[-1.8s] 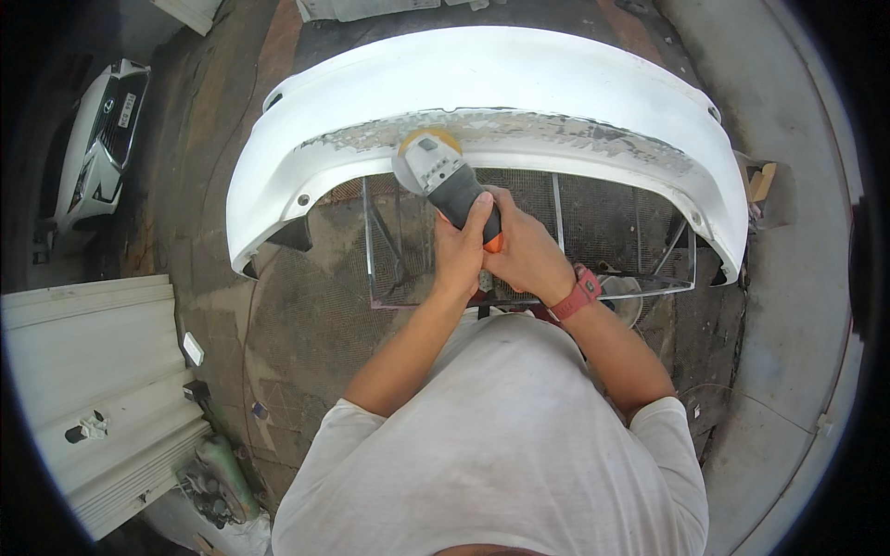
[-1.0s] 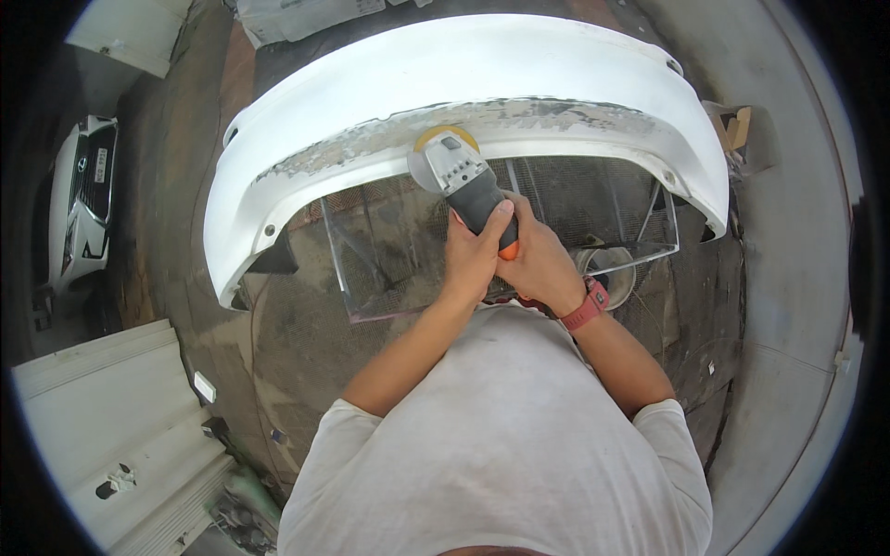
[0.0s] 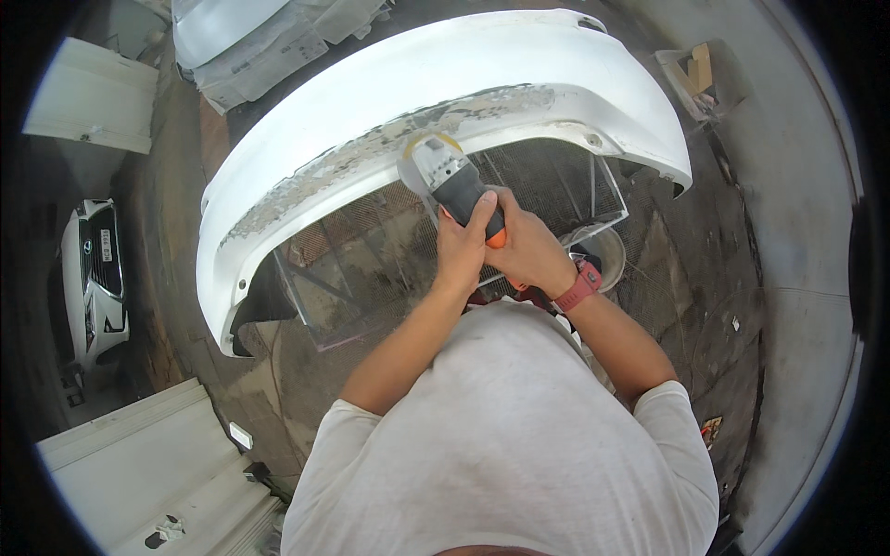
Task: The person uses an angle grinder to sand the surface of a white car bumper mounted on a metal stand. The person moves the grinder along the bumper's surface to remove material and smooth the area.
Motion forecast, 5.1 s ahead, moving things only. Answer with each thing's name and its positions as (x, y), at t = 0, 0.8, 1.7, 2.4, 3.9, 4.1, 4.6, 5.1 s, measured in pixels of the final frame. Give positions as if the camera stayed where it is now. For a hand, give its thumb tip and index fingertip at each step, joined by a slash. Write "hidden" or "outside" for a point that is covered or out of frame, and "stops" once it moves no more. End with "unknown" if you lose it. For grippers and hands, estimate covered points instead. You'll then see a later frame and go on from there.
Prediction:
orange and gray angle grinder: (455, 188) (509, 170) (555, 154) (534, 154) (461, 168) (443, 178) (418, 191) (395, 193)
left hand: (490, 193)/(475, 184) (543, 180)/(525, 174) (584, 164)/(564, 156) (565, 166)/(545, 162) (493, 177)/(470, 180) (473, 186)/(455, 187) (444, 195)/(435, 195) (418, 199)/(411, 194)
right hand: (474, 243)/(489, 193) (524, 227)/(541, 181) (560, 207)/(578, 168) (547, 209)/(562, 166) (473, 232)/(486, 179) (461, 240)/(471, 187) (435, 248)/(444, 192) (412, 251)/(419, 196)

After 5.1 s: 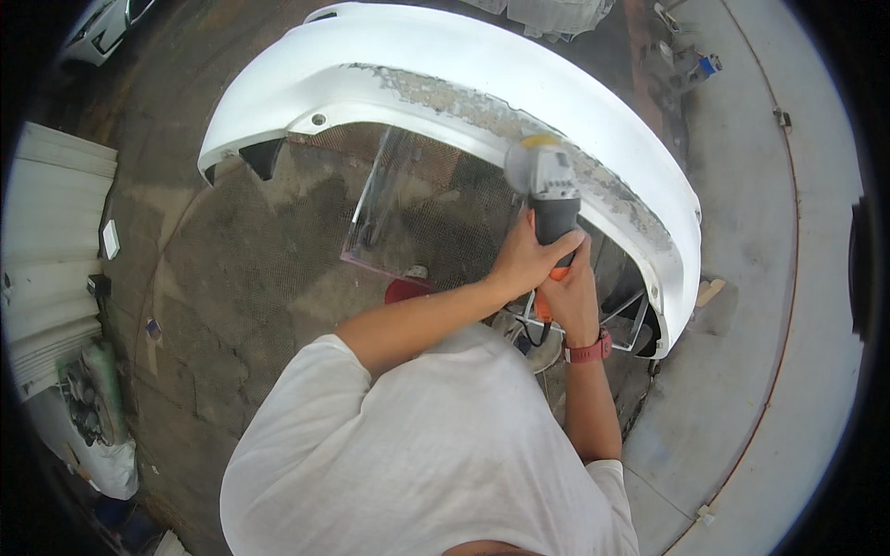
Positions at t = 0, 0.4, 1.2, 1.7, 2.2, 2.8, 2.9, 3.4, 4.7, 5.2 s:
orange and gray angle grinder: (555, 208) (514, 189) (481, 171) (476, 169) (493, 179) (493, 176) (495, 171) (464, 162) (467, 161) (453, 155)
left hand: (576, 235)/(553, 217) (540, 211)/(523, 197) (512, 193)/(501, 181) (507, 190)/(493, 177) (522, 202)/(509, 190) (523, 199)/(510, 186) (520, 197)/(506, 183) (496, 180)/(483, 169) (498, 182)/(485, 168) (483, 176)/(470, 166)
right hand: (532, 261)/(566, 229) (505, 247)/(539, 204) (479, 232)/(510, 187) (476, 232)/(505, 184) (485, 239)/(519, 195) (488, 234)/(522, 189) (484, 231)/(519, 185) (465, 226)/(495, 178) (466, 222)/(497, 179) (455, 219)/(485, 175)

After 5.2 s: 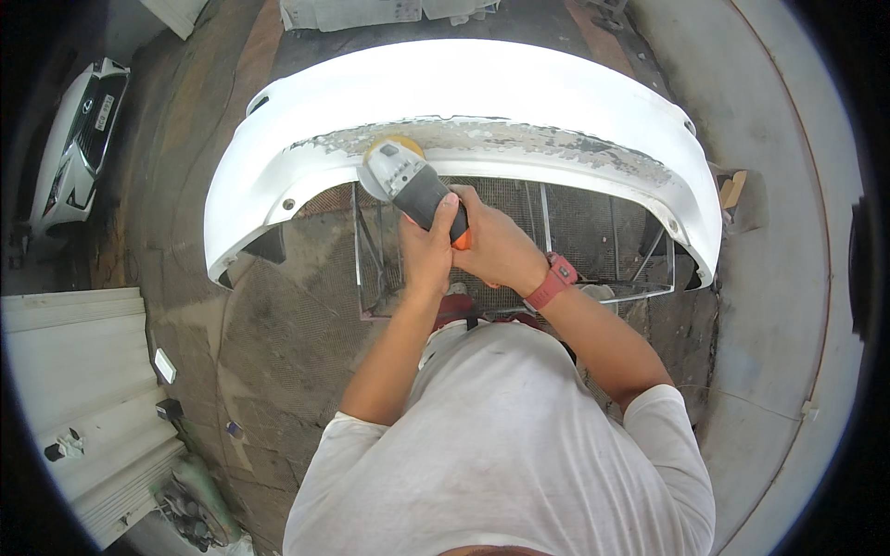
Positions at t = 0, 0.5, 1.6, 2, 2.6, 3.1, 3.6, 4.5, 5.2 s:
orange and gray angle grinder: (416, 189) (455, 198) (643, 293) (711, 336) (747, 307) (728, 238) (762, 278) (728, 237) (704, 229)
left hand: (450, 196)/(438, 190) (486, 213)/(472, 204) (641, 274)/(642, 267) (709, 310)/(712, 320) (751, 319)/(744, 305) (739, 227)/(733, 225) (765, 280)/(762, 272) (734, 242)/(724, 235) (718, 229)/(705, 228)
right hand: (441, 248)/(454, 193) (469, 260)/(486, 208) (604, 375)/(647, 329) (669, 394)/(706, 363) (719, 378)/(738, 358) (621, 444)/(623, 445) (688, 421)/(693, 416) (731, 269)/(726, 246) (717, 252)/(706, 231)

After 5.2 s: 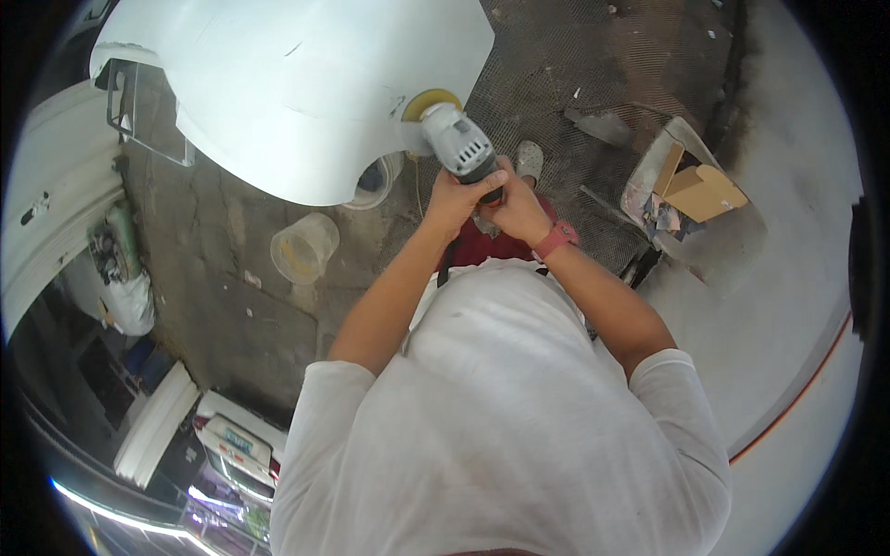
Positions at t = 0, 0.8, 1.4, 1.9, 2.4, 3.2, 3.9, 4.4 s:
orange and gray angle grinder: (463, 149) (416, 156) (424, 144) (409, 143) (402, 131) (419, 105) (410, 139) (410, 149)
left hand: (492, 170)/(483, 154) (459, 157)/(434, 152) (464, 149)/(437, 145) (456, 143)/(436, 142) (452, 134)/(431, 132) (469, 122)/(442, 119) (456, 140)/(438, 133) (456, 148)/(438, 138)
right hand: (470, 207)/(480, 159) (442, 196)/(441, 165) (443, 191)/(441, 157) (440, 188)/(435, 150) (441, 182)/(433, 137) (447, 169)/(448, 130) (448, 175)/(442, 134) (450, 178)/(442, 136)

